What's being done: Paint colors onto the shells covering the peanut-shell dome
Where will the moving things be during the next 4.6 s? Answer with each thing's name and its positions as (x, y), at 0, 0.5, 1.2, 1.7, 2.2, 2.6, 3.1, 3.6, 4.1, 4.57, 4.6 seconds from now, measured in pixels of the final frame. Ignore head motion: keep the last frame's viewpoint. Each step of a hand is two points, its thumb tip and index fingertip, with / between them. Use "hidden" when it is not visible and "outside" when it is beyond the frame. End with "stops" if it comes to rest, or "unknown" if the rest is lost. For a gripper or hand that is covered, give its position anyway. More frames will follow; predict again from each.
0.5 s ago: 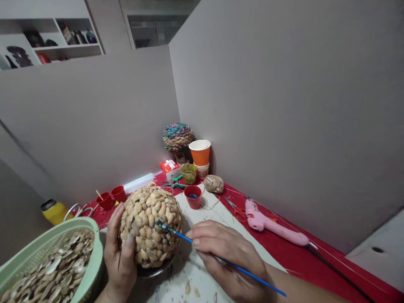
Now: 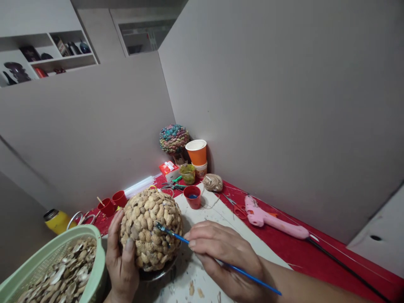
blue paintbrush: (216, 258) (218, 261) (202, 217) (212, 217) (221, 212) (213, 184) (203, 188) (193, 183) stops
left hand: (128, 236)/(120, 214) (127, 237)/(119, 215) (128, 234)/(120, 213) (123, 222)/(117, 208) (123, 221)/(116, 210) (125, 226)/(120, 212) (127, 228)/(122, 213) (126, 231)/(121, 215) stops
right hand: (204, 251)/(189, 253) (206, 256)/(190, 256) (196, 215)/(193, 220) (208, 216)/(203, 223) (211, 211)/(206, 210) (208, 182)/(206, 184) (201, 185)/(200, 188) (191, 187)/(190, 189) stops

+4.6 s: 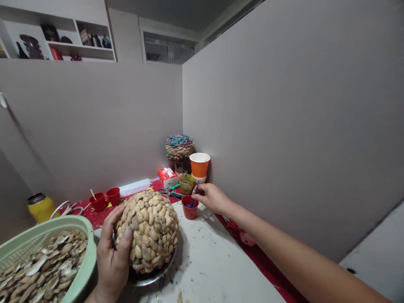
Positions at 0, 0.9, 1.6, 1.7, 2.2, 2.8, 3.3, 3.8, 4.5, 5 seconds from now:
blue paintbrush: (195, 193) (205, 187) (210, 185) (207, 183) (184, 198) (184, 194) (184, 190) (185, 190) (178, 185) (197, 237)
right hand: (192, 196)/(193, 198) (202, 184)/(208, 185) (208, 181)/(215, 184) (207, 180)/(214, 183) (186, 190)/(190, 192) (184, 187)/(188, 190) (183, 185)/(189, 187) (184, 184)/(188, 186) (178, 181)/(182, 182) (192, 238)/(179, 241)

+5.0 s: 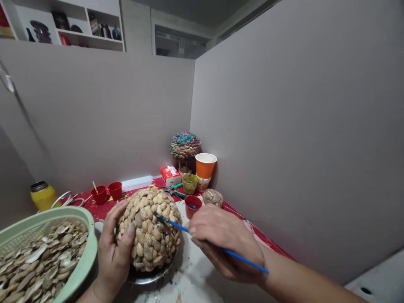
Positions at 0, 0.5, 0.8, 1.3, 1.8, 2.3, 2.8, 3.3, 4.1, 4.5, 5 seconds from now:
blue paintbrush: (207, 241) (203, 246) (235, 247) (201, 197) (198, 197) (197, 197) (199, 195) (209, 191) (216, 191) (194, 192) (180, 195)
right hand: (200, 242)/(187, 244) (198, 245)/(182, 243) (216, 237)/(204, 242) (200, 195)/(200, 200) (196, 198)/(196, 202) (196, 199)/(196, 203) (198, 199)/(199, 205) (204, 188)/(207, 192) (213, 188)/(218, 191) (199, 183)/(201, 190) (181, 185)/(184, 190)

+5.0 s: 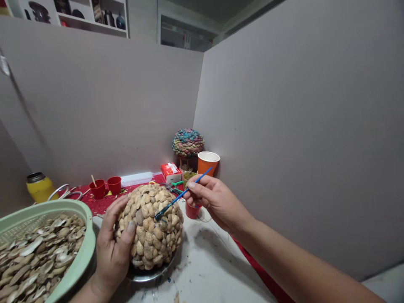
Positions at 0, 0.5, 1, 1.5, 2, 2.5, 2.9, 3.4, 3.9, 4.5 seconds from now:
blue paintbrush: (184, 193) (188, 183) (213, 225) (211, 239) (219, 251) (209, 249) (231, 251) (203, 197) (199, 200) (205, 179)
left hand: (130, 221)/(128, 202) (131, 221)/(129, 202) (131, 221)/(128, 201) (131, 220)/(128, 201) (131, 221)/(128, 201) (130, 221)/(128, 202) (129, 221)/(127, 202) (129, 220)/(127, 201) (127, 219)/(124, 199) (121, 218)/(124, 199)
right hand: (186, 182)/(188, 187) (191, 176)/(192, 179) (201, 224)/(194, 228) (205, 233)/(187, 230) (210, 246)/(191, 243) (216, 256)/(196, 254) (211, 245)/(200, 253) (201, 190)/(200, 197) (201, 191)/(200, 196) (215, 172)/(207, 175)

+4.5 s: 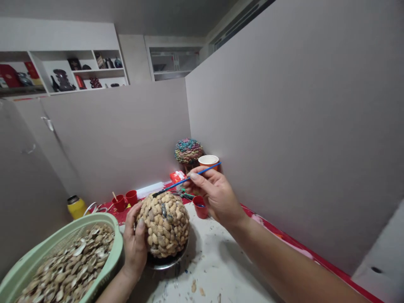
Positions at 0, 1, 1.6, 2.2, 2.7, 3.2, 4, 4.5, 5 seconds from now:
blue paintbrush: (187, 179) (190, 167) (188, 171) (191, 183) (202, 203) (212, 229) (237, 291) (223, 280) (224, 285)
small red paint cup: (119, 203) hidden (115, 199) (167, 215) (210, 248) (213, 284) outside outside (212, 301)
wooden stir stick: (115, 197) hidden hidden (171, 213) (220, 278) outside outside outside (213, 279)
right hand: (189, 174)/(191, 177) (189, 163)/(194, 165) (186, 167)/(191, 168) (194, 176)/(195, 183) (208, 196)/(206, 208) unknown

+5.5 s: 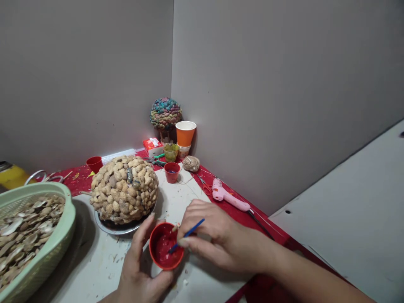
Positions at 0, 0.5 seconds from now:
wooden stir stick: (175, 229) (170, 222)

